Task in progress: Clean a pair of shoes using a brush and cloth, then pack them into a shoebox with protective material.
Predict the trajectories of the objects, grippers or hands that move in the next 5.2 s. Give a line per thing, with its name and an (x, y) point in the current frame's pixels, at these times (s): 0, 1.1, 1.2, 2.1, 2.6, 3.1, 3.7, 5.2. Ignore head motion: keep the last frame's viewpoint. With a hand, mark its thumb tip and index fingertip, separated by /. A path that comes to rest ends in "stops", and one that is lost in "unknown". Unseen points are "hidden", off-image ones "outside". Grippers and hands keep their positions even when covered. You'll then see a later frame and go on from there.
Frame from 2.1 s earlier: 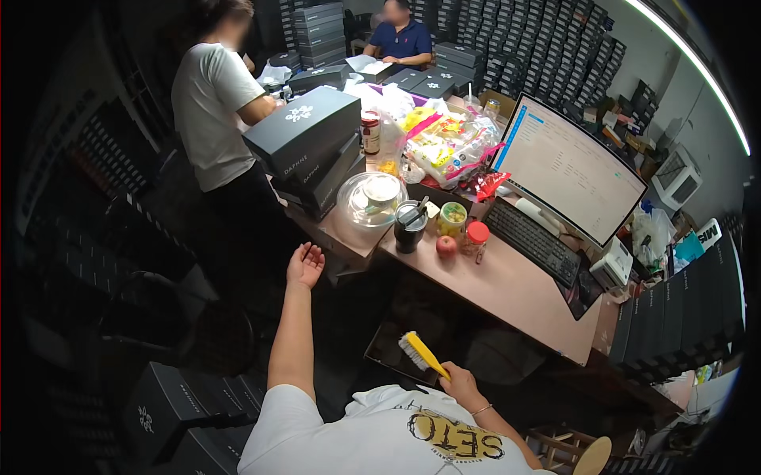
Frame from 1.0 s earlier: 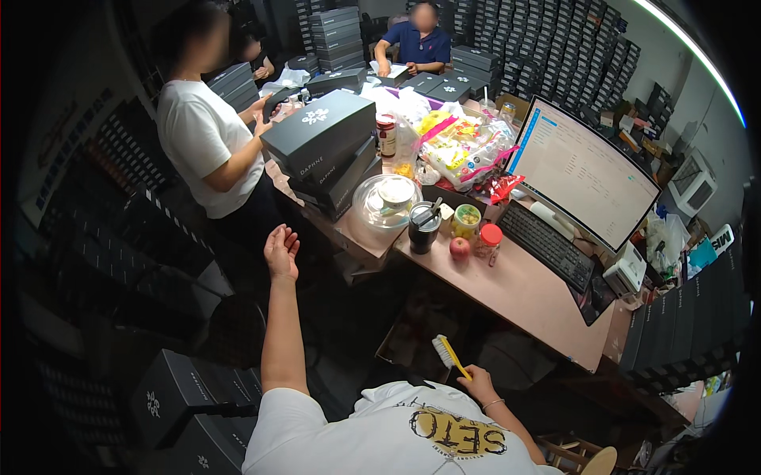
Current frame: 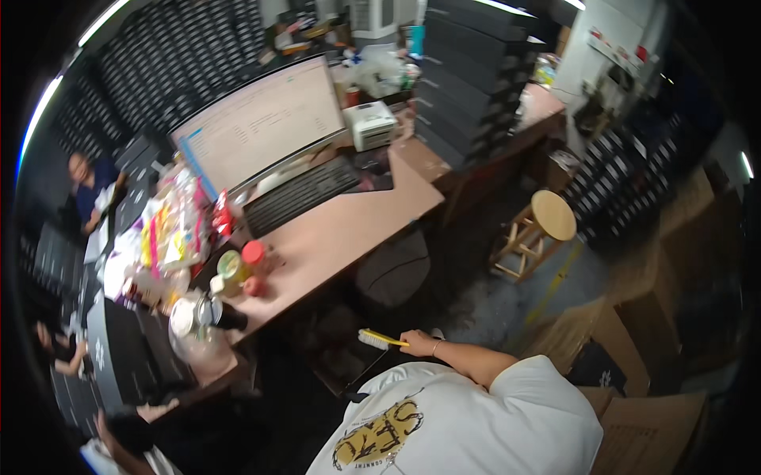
yellow cleaning brush: (382, 340) (525, 209) (527, 199) (547, 154) (557, 117) (547, 108) (549, 90) (523, 85)
black sandal with rhinestone straps: hidden (512, 249) (520, 224) (542, 158) (532, 123) (533, 108) (555, 110) (523, 95)
left hand: (107, 417)/(107, 407) (509, 236)/(497, 227) (525, 240)/(511, 215) (546, 162)/(545, 161) (537, 127)/(538, 127) (540, 112)/(537, 111) (560, 113)/(555, 112) (527, 94)/(523, 94)
right hand: (397, 348)/(397, 343) (524, 226)/(521, 222) (525, 216)/(524, 213) (571, 165)/(570, 156) (565, 130)/(566, 122) (558, 117)/(554, 112) (559, 99)/(555, 92) (536, 90)/(529, 87)

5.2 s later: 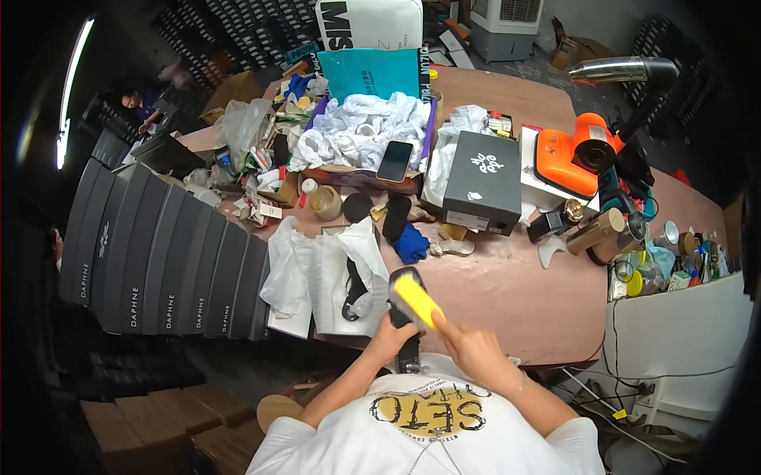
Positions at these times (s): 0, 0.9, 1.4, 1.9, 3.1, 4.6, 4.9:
yellow cleaning brush: (417, 302) (343, 296) (343, 309) (410, 226) (452, 275) (470, 300) (470, 300)
black sandal with rhinestone straps: (405, 316) (349, 285) (341, 298) (323, 298) (333, 300) (342, 299) (358, 318)
left hand: (421, 321)/(423, 311) (357, 317)/(361, 300) (343, 323)/(351, 301) (308, 286)/(339, 282) (322, 314)/(356, 304) (321, 296)/(349, 291) (336, 307)/(360, 307)
right hand: (445, 339)/(438, 316) (415, 282)/(405, 255) (424, 279)/(403, 260) (431, 258)/(425, 233) (435, 274)/(445, 253) (353, 328)/(337, 318) (355, 316)/(344, 309)

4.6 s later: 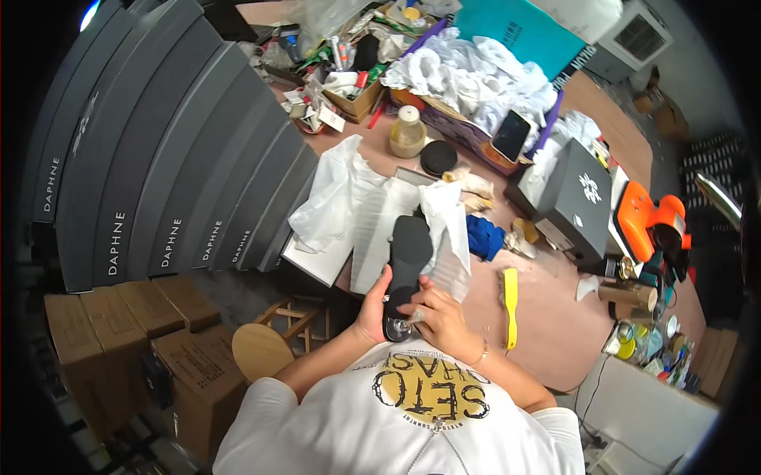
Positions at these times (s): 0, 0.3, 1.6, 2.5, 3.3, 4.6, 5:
black sandal with rhinestone straps: (407, 271) (420, 303) (393, 247) (453, 275) (380, 252) (340, 187) (340, 187)
black oval shoe brush: hidden hidden (434, 302) (494, 258) (489, 269) stops
crumpled white tissue paper: hidden hidden hidden hidden hidden (374, 171) (350, 161)
left hand: (382, 260)/(417, 264) (396, 279)/(424, 287) (364, 226)/(402, 235) (428, 297)/(433, 258) (381, 253)/(387, 246) (320, 150)/(323, 148) (346, 156)/(362, 148)
right hand: (414, 314)/(403, 299) (420, 300)/(412, 290) (428, 326)/(423, 311) (464, 264)/(457, 254) (431, 280)/(430, 279) (443, 185)/(438, 178) (420, 191)/(412, 149)

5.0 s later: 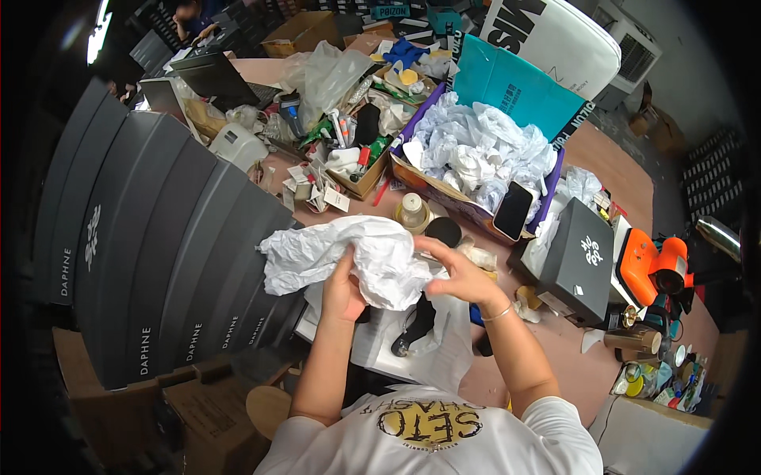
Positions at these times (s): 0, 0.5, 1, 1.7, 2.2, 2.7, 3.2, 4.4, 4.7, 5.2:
crumpled white tissue paper: (354, 256) (445, 318) (404, 330) (372, 304) (436, 251) (420, 298) (420, 299) (438, 295) (440, 315) (428, 331)
left hand: (351, 248)/(366, 238) (427, 385)/(413, 330) (376, 318)/(386, 308) (364, 314)/(357, 298) (399, 322)/(374, 276) (379, 304)/(381, 281) (404, 322)/(411, 315) (427, 336)/(417, 316) (423, 300)/(425, 289) (417, 346)/(429, 334)
right hand: (421, 289)/(413, 243) (460, 320)/(459, 308) (531, 293)/(533, 286) (515, 139)/(515, 137) (529, 200)/(522, 201) (516, 302)/(512, 308) (425, 358)/(427, 340) (444, 332)/(448, 309) (461, 347)/(480, 311) (469, 380)/(482, 333)

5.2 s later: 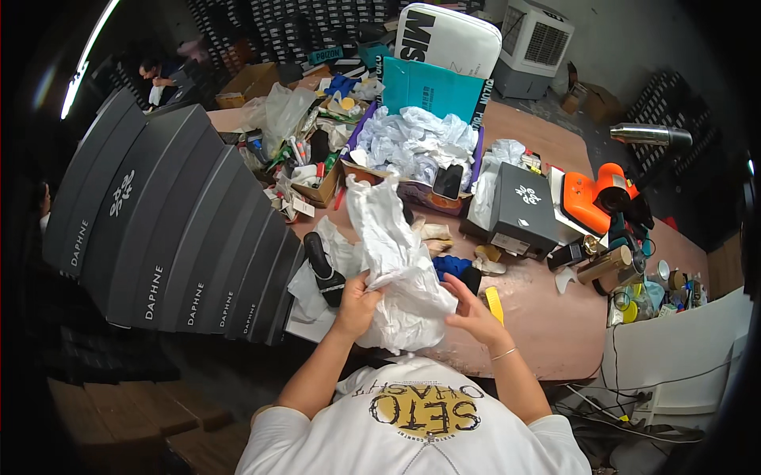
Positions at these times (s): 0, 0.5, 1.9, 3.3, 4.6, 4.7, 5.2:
black sandal with rhinestone straps: (325, 270) (325, 270) (325, 270) (325, 270) (325, 270) (325, 270) (347, 271)
crumpled white tissue paper: (397, 271) (444, 331) (442, 328) (429, 296) (406, 356) (404, 364) (390, 293)
left hand: (392, 286)/(399, 274) (400, 298)/(424, 276) (436, 312)/(456, 306) (426, 296)/(430, 279) (323, 294)/(314, 285) (325, 286)/(318, 278) (339, 272)/(344, 261)
right hand: (450, 314)/(449, 275) (516, 336)/(505, 314) (472, 333)/(455, 318) (454, 307)/(456, 288) (403, 361)/(401, 345) (404, 369)/(401, 354) (393, 306)/(394, 292)

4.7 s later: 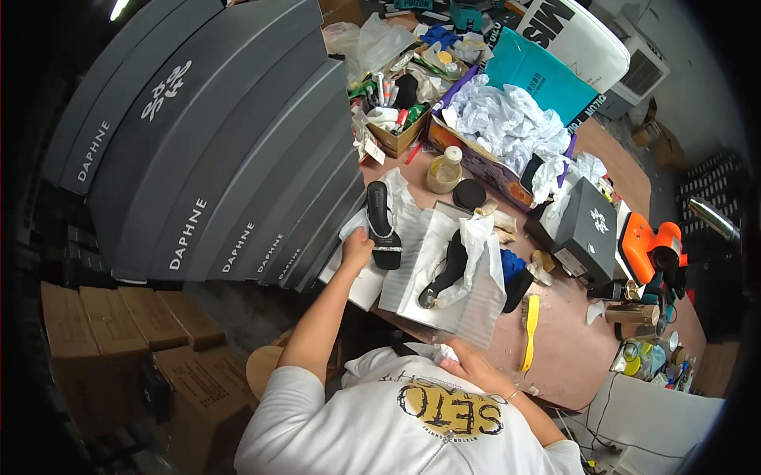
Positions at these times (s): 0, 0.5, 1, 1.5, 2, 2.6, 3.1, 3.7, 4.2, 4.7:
black sandal with rhinestone straps: (383, 226) (413, 239) (450, 300) (459, 302) (445, 290) (375, 231) stops
black sandal with rhinestone straps: (447, 270) (447, 270) hidden hidden hidden (443, 278) (458, 307) (446, 326) (473, 329) (465, 327)
crumpled white tissue paper: (445, 354) (460, 280) (443, 320) (448, 331) (430, 330) (362, 248) stops
left hand: (371, 240)/(364, 229) (404, 237)/(411, 226) (435, 294)/(449, 291) (443, 290)/(456, 289) (427, 281)/(440, 278) (394, 273)/(394, 254) (437, 290)/(444, 257) (427, 308)/(438, 286) (400, 279)/(405, 270) (422, 305)/(428, 299)
right hand: (443, 359)/(442, 341) (458, 295)/(463, 280) (430, 345)/(442, 314) (437, 353)/(455, 327) (419, 350)/(431, 322) (441, 268)/(468, 245) (458, 303)/(456, 277) (434, 362)/(463, 315) (491, 345)/(457, 331) (480, 334)/(451, 317)

